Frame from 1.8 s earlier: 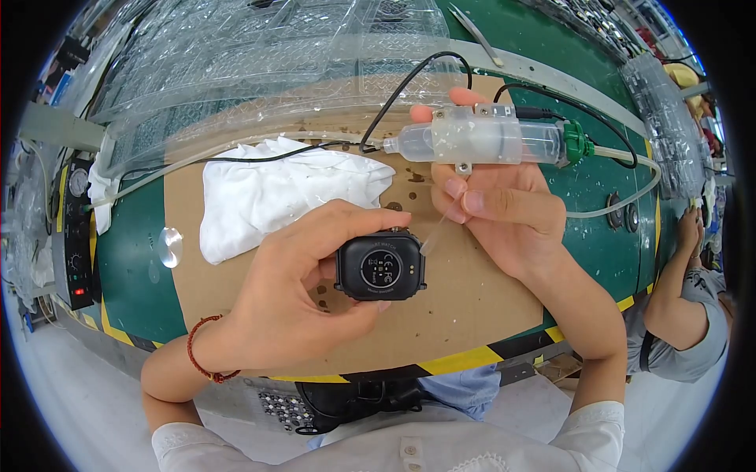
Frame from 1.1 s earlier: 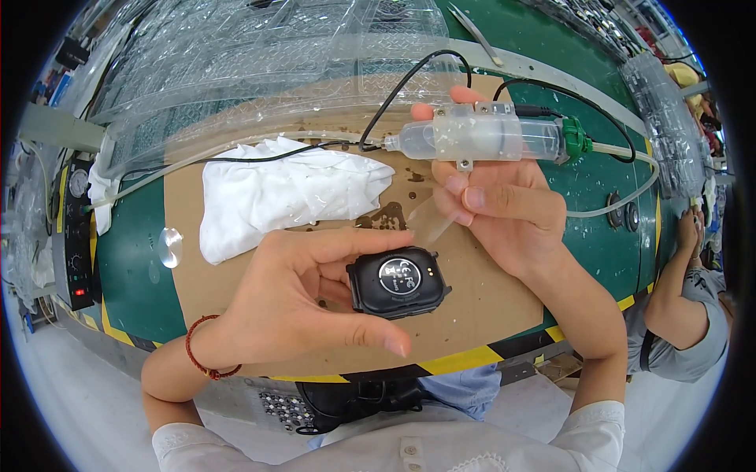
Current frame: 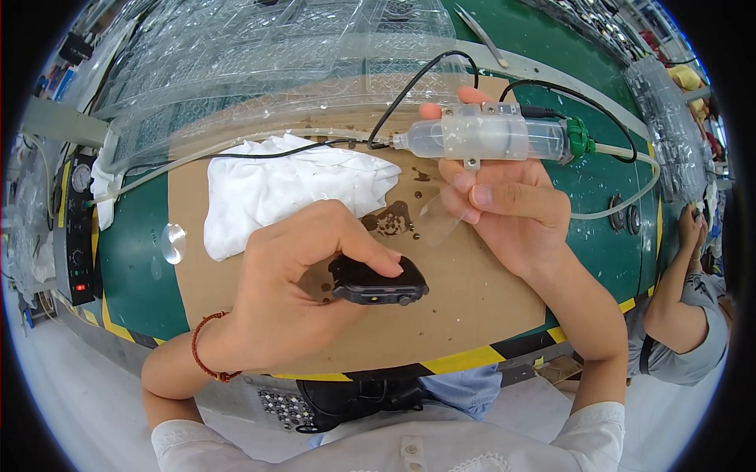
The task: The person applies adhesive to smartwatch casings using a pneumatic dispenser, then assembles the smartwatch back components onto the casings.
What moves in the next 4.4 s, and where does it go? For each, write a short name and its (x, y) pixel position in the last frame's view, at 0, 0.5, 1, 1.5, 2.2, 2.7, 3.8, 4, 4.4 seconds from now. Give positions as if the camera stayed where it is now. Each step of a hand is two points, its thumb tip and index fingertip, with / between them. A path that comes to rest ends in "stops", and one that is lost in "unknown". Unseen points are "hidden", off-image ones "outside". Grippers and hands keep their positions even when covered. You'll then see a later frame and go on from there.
clear adhesive dispenser syringe with green cap: (489, 137) (489, 137) (487, 137) (488, 138) (489, 139) (491, 134) (501, 114) (505, 116) (488, 125)
black square smartwatch: (378, 280) (378, 280) (371, 291) (372, 301) (376, 311) (392, 300) (413, 324) stops
clear protective film: (441, 219) (439, 220) (438, 220) (439, 221) (441, 221) (441, 219) (479, 230) stops
left hand: (360, 285)/(384, 267) (380, 297)/(380, 275) (384, 300)/(373, 296) (375, 286)/(350, 314) (382, 303)/(330, 332) (378, 310)/(351, 332) (435, 178)/(477, 167) outside (284, 10)/(275, 1)

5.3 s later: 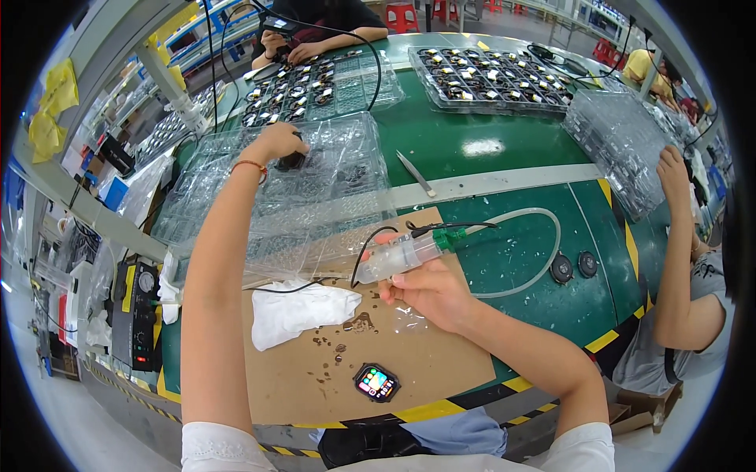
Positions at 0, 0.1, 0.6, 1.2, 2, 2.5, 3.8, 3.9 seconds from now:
black square smartwatch: (289, 160) (288, 159) (286, 161) (429, 348) (444, 337) stops
black square smartwatch: (295, 143) (293, 142) (283, 148) (421, 337) (429, 383) stops
left hand: (306, 150)/(294, 137) (305, 154)/(291, 138) (285, 166)/(277, 144) (420, 393)/(409, 387) (417, 385)/(433, 356) (433, 343)/(437, 327) (412, 387)/(416, 379) (413, 388)/(417, 380)

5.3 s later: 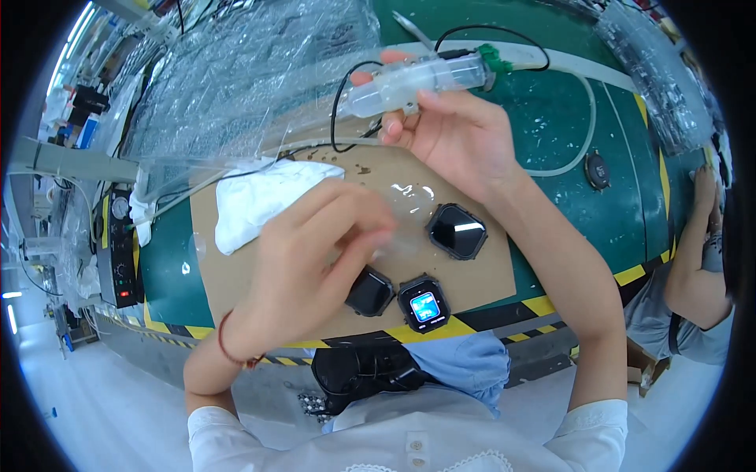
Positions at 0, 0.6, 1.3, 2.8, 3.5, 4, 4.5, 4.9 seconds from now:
clear adhesive dispenser syringe with green cap: (416, 85) (409, 83) (389, 81) (432, 107) (407, 137) (417, 136) (408, 131) (400, 138)
black square smartwatch: (369, 291) (369, 291) hidden (370, 291) (358, 272) (351, 267) (342, 269) (330, 273)
clear protective film: (412, 198) (555, 243) (630, 274) hidden hidden hidden hidden hidden
left hand: (365, 240)/(371, 235) (394, 203)/(403, 189) (627, 257)/(636, 247) (365, 301)/(378, 264) (365, 290)/(360, 262) (353, 282)/(352, 257) (336, 286)/(328, 266) (332, 286)/(313, 256)
right hand: (433, 93)/(394, 58) (409, 98)/(377, 64) (374, 105)/(350, 72) (402, 114)/(399, 99) (378, 163)/(380, 120) (371, 177)/(376, 138) (363, 175)/(366, 134) (358, 185)/(363, 142)

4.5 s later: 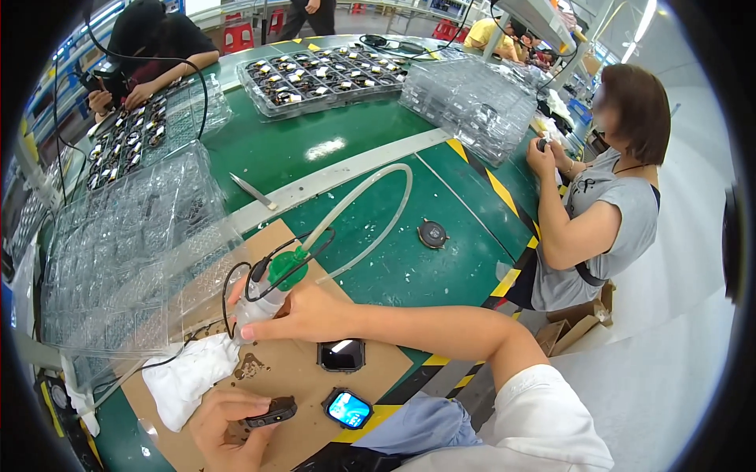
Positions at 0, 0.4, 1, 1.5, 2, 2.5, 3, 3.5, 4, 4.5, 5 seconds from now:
clear adhesive dispenser syringe with green cap: (267, 291) (264, 299) (268, 295) (267, 304) (274, 305) (288, 327) (277, 361) (280, 359) (281, 353) (283, 347) (284, 345)
black square smartwatch: (270, 412) (262, 418) (259, 419) (255, 422) (272, 412) (265, 397) (269, 400) (263, 401) (266, 402) (261, 399) (260, 399)
left hand: (274, 426)/(259, 414) (270, 427)/(244, 411) (264, 432)/(252, 412) (262, 426)/(249, 413) (266, 413)/(254, 400) (270, 409)/(253, 381) (269, 412)/(258, 383) (271, 408)/(254, 384) (270, 410)/(254, 386) (269, 412)/(240, 378) (262, 411)/(247, 379)
right hand: (250, 338)/(239, 304) (250, 347)/(239, 312) (248, 342)/(240, 311) (252, 350)/(239, 317) (261, 343)/(244, 307) (283, 346)/(271, 295) (278, 407)/(265, 335) (267, 396)/(265, 330) (269, 383)/(265, 319) (272, 377)/(265, 309) (270, 371)/(264, 304)

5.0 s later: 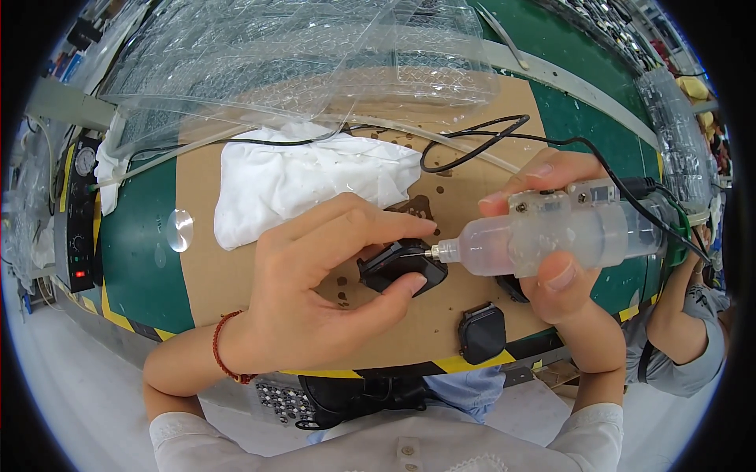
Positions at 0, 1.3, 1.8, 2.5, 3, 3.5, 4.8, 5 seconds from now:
clear adhesive dispenser syringe with green cap: (565, 235) (571, 229) (574, 226) (576, 222) (575, 222) (575, 222) (578, 220) (580, 220)
black square smartwatch: (403, 267) (408, 254) (406, 253) (410, 244) (408, 252) stops
left hand: (393, 284)/(410, 231) (397, 280)/(385, 205) (389, 278)/(402, 208) (404, 266)/(397, 213) (406, 276)/(402, 199) (401, 275)/(413, 212) (410, 265)/(389, 219) (411, 268)/(390, 223)
right hand: (554, 266)/(531, 158) (568, 254)/(537, 153) (575, 249)/(540, 151) (586, 245)/(546, 143) (591, 244)/(553, 139) (581, 246)/(545, 148) (585, 241)/(549, 151) (588, 241)/(550, 154)

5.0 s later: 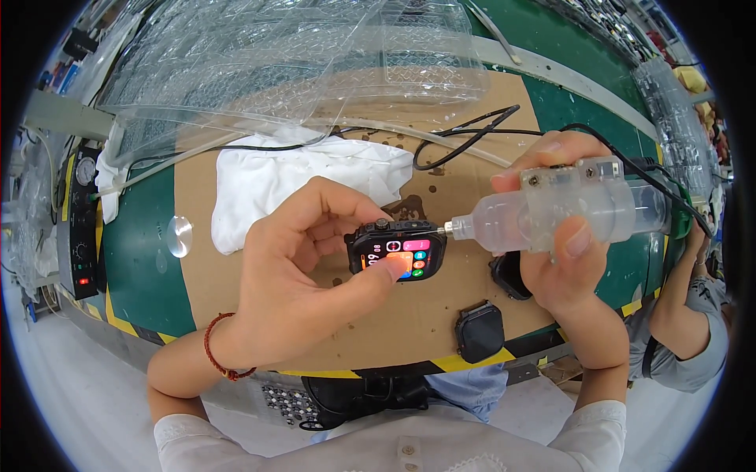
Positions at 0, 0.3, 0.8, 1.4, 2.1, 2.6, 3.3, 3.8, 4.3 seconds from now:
clear adhesive dispenser syringe with green cap: (572, 212) (565, 207) (488, 104) (409, 148) (397, 171) (417, 94) (436, 107) (498, 151) (515, 146)
black square smartwatch: (397, 250) (383, 246) (516, 332) (592, 153) (567, 105) (599, 121) stops
black square smartwatch: (508, 276) (508, 276) (508, 276) (508, 276) (508, 276) (525, 291) (544, 309) (420, 286) (413, 293)
left hand: (398, 267)/(376, 222) (380, 266)/(362, 216) (556, 359)/(576, 290) (607, 154)/(601, 134) (574, 104)/(568, 89) (593, 326)/(591, 298) (484, 298)/(535, 294) (405, 292)/(386, 244) (408, 309)/(414, 275)
right hand: (578, 234)/(539, 145) (579, 219)/(528, 129) (476, 117)/(435, 121) (429, 84)/(377, 127) (426, 102)/(381, 139) (426, 111)/(387, 118) (420, 130)/(384, 88) (454, 200)/(452, 133) (469, 177)/(474, 111)

